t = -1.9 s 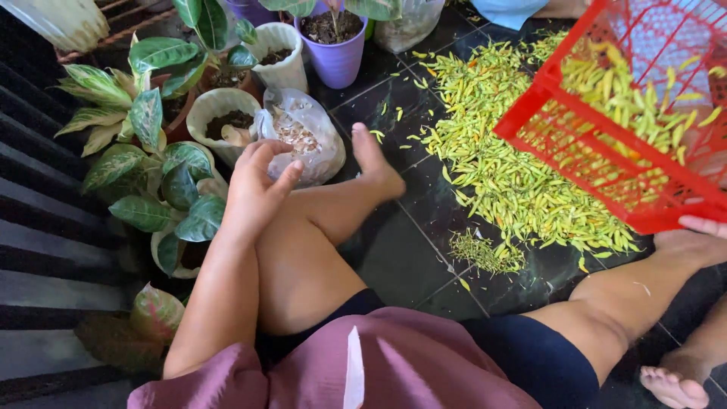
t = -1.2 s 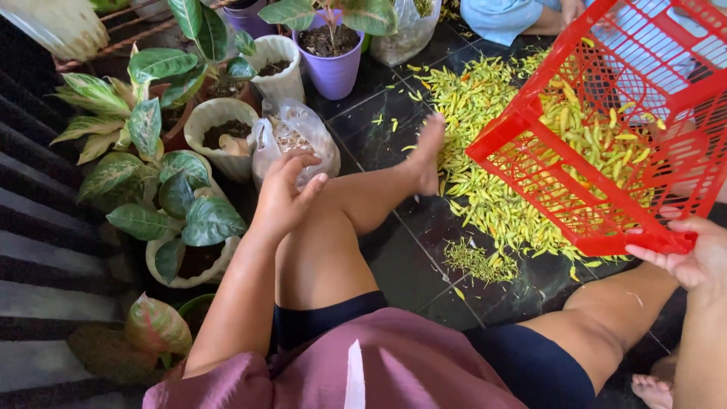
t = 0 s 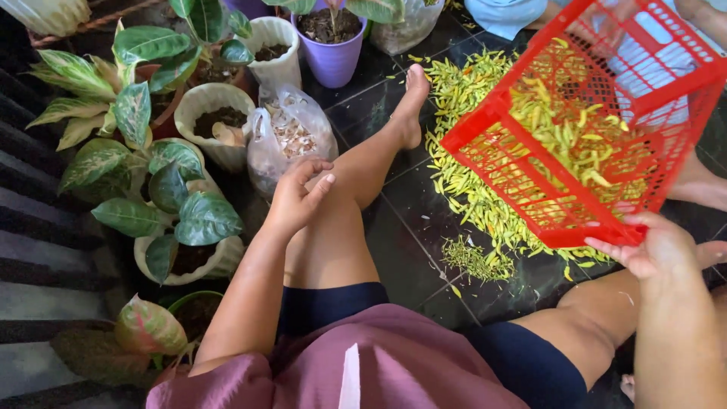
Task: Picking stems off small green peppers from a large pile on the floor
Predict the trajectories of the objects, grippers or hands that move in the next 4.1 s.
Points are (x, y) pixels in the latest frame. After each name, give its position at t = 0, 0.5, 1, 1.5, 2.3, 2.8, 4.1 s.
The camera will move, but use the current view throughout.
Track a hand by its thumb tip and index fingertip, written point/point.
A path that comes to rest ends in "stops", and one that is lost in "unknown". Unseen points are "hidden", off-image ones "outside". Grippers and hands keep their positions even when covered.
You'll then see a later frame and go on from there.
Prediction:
red plastic crate of peppers: (579, 131) (542, 129) (489, 120) (529, 161) (554, 164) (451, 106) (435, 148)
yellow drinking straw: hidden hidden (272, 273) hidden hidden (398, 199) (233, 235)
left hand: (330, 181)/(330, 169) (326, 191)/(326, 179) (413, 207)/(410, 197) (322, 65)/(326, 62) (316, 69)/(325, 69) (408, 185)/(400, 101) (238, 221)/(245, 216)
right hand: (630, 222)/(624, 206) (588, 222)/(583, 206) (554, 203)/(549, 186) (600, 288)/(594, 267) (637, 282)/(619, 264) (504, 175)/(506, 167) (520, 187)/(511, 187)

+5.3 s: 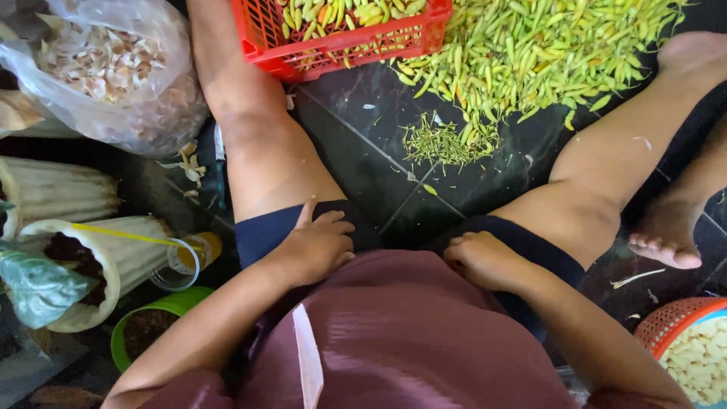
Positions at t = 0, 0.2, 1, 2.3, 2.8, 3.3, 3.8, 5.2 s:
small green pepper: hidden hidden hidden hidden hidden (423, 156) (431, 156) (410, 175)
left hand: (352, 257)/(342, 252) (340, 260)/(332, 249) (363, 213)/(359, 211) (432, 179)/(429, 184) (442, 181)/(436, 170) (428, 163)/(430, 157) (430, 170)/(425, 161) (420, 158)/(423, 156)
right hand: (451, 268)/(452, 267) (466, 272)/(459, 271) (441, 216)/(441, 218) (475, 142)/(484, 140) (471, 151)/(471, 146) (451, 151)/(451, 145) (436, 154)/(438, 151) (435, 173)/(432, 169)

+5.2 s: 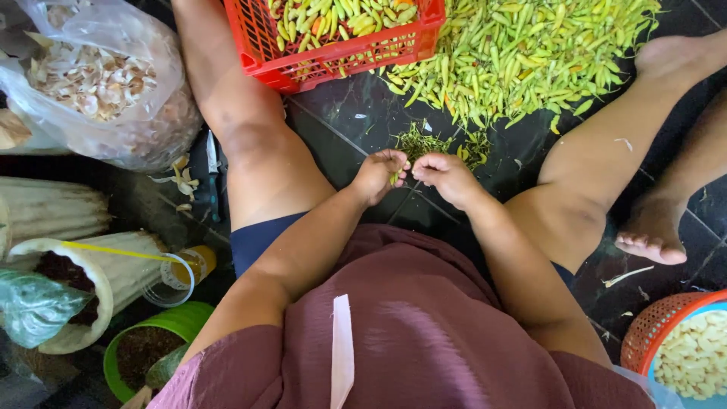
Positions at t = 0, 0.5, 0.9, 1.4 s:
small green pepper: hidden (456, 154) (440, 160) (418, 169)
left hand: (403, 160)/(405, 157) (403, 161)/(406, 156) (409, 164)/(408, 163) (413, 170)/(415, 170)
right hand: (417, 173)/(414, 170) (459, 153)/(461, 149) (427, 167)/(421, 160) (431, 178)/(432, 179)

